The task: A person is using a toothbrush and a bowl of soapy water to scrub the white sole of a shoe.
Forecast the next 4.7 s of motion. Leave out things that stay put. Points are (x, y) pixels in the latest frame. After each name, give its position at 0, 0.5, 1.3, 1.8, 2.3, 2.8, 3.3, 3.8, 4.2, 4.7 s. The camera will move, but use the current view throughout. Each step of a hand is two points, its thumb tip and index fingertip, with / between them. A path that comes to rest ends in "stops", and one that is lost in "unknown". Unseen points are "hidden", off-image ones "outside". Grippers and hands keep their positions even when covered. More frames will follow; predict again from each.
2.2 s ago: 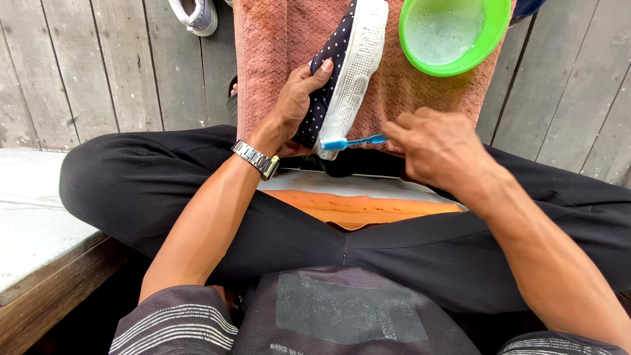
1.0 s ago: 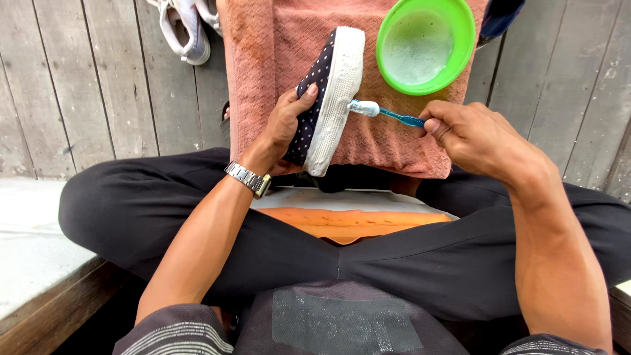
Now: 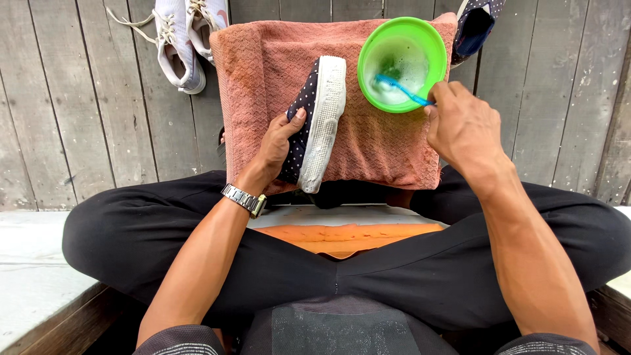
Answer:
blue toothbrush: (410, 95) (417, 87) (422, 82) (430, 77) (430, 76) (420, 96) (426, 87) (352, 149) (353, 148) (346, 173)
right hand: (430, 111)/(435, 105) (435, 104)/(437, 103) (438, 100)/(442, 102) (459, 101)/(450, 104) (451, 103)/(452, 102) (441, 116)/(445, 116) (439, 124)/(447, 111) (380, 146)/(368, 144) (378, 158)/(368, 152) (373, 173)/(363, 171)

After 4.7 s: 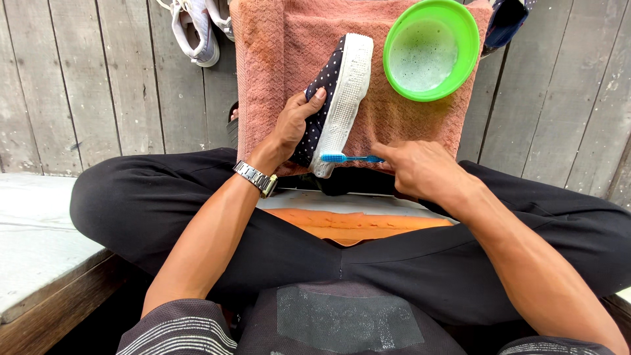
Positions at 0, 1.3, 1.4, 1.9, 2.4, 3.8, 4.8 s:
blue toothbrush: (362, 159) (351, 167) (354, 163) (354, 172) (361, 160) (361, 152) (358, 148)
right hand: (390, 160)/(379, 158) (393, 166)/(372, 163) (394, 167)/(376, 163) (373, 173)/(378, 172) (387, 167)/(390, 167) (389, 158)/(388, 159) (383, 154)/(383, 154)

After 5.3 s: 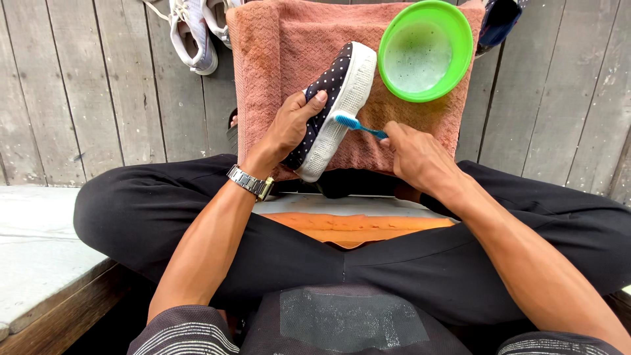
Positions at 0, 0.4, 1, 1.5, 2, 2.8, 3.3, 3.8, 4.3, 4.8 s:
blue toothbrush: (370, 130) (372, 120) (374, 118) (362, 135) (377, 114) (386, 103) (370, 124) (375, 117) (391, 96) (390, 95)
left hand: (334, 92)/(334, 114) (330, 90)/(327, 112) (328, 94)/(324, 115) (323, 90)/(322, 108) (323, 92)/(318, 114) (327, 91)/(320, 115) (322, 93)/(318, 114) (325, 90)/(321, 112) stops
right hand: (390, 144)/(388, 144) (390, 144)/(382, 142) (389, 139)/(383, 139) (382, 142)/(383, 142) (387, 122)/(395, 124) (393, 120)/(398, 127) (391, 136)/(390, 132) (394, 119)/(395, 126) (401, 110)/(408, 115) (396, 114)/(399, 125)

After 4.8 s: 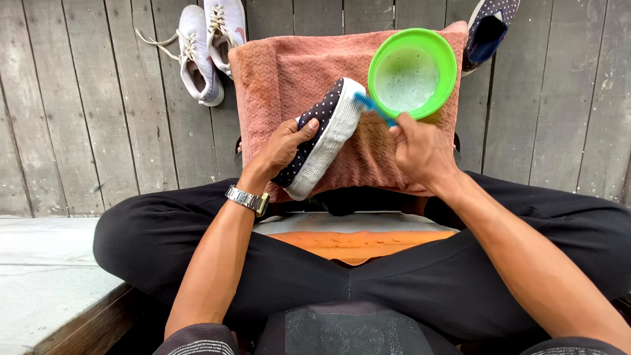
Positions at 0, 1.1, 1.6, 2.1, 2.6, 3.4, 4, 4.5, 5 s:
blue toothbrush: (382, 115) (374, 110) (382, 101) (375, 108) (378, 112) (378, 109) (380, 114) (366, 135) (374, 126)
right hand: (389, 133)/(393, 142) (385, 121)/(390, 133) (395, 111)/(393, 128) (384, 123)/(391, 134) (390, 121)/(396, 136) (390, 125)/(393, 136) (391, 125)/(397, 136) (381, 144)/(386, 147) (387, 138)/(393, 142)

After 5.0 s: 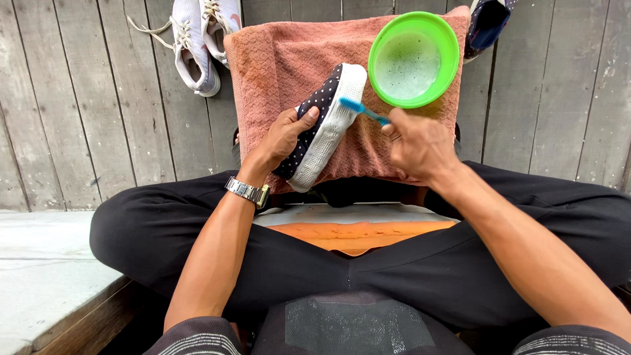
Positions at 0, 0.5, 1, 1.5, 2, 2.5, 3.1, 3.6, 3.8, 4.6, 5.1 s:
navy polka-dot shoe with white sole: (322, 125) (319, 126) (320, 126) (320, 115) (318, 109) (310, 102) (317, 106) (302, 152) (309, 149) (290, 154) (295, 144)
blue toothbrush: (374, 115) (355, 142) (360, 133) (351, 146) (359, 136) (351, 129) (351, 144) (356, 162) (361, 172) (345, 184) (344, 187)
left hand: (326, 109)/(323, 131) (324, 107)/(323, 131) (320, 106)/(318, 130) (313, 95)/(318, 113) (303, 99)/(323, 112) (294, 105)/(311, 115) (297, 119)/(299, 135) (292, 144)/(298, 140) (297, 144)/(304, 138) (254, 107)/(279, 105) (267, 103)/(292, 105)
right hand: (387, 128)/(394, 132) (372, 147)/(379, 148) (372, 145)/(377, 147) (367, 152)/(376, 151) (398, 146)/(385, 139) (369, 140)/(383, 138) (361, 158)/(374, 148) (367, 180)/(365, 191) (372, 189)/(362, 202) (352, 199)/(349, 214) (355, 199)/(353, 218)

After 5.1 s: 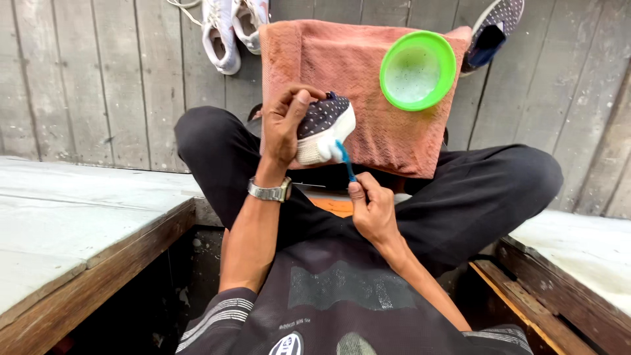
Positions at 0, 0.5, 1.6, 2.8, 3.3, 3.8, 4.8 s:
blue toothbrush: (349, 168) (351, 150) (351, 158) (353, 156) (343, 173) (354, 170) (353, 164)
left hand: (306, 94)/(323, 98) (298, 95)/(317, 99) (304, 95)/(321, 95) (310, 104)/(324, 99) (315, 108)/(327, 103) (317, 111)/(329, 106) (310, 103)/(319, 92)
right hand: (357, 178)/(353, 194) (358, 166)/(349, 182) (356, 170)/(350, 184) (354, 174)/(350, 186) (353, 185)/(349, 195) (361, 183)/(360, 191) (360, 177)/(356, 191)

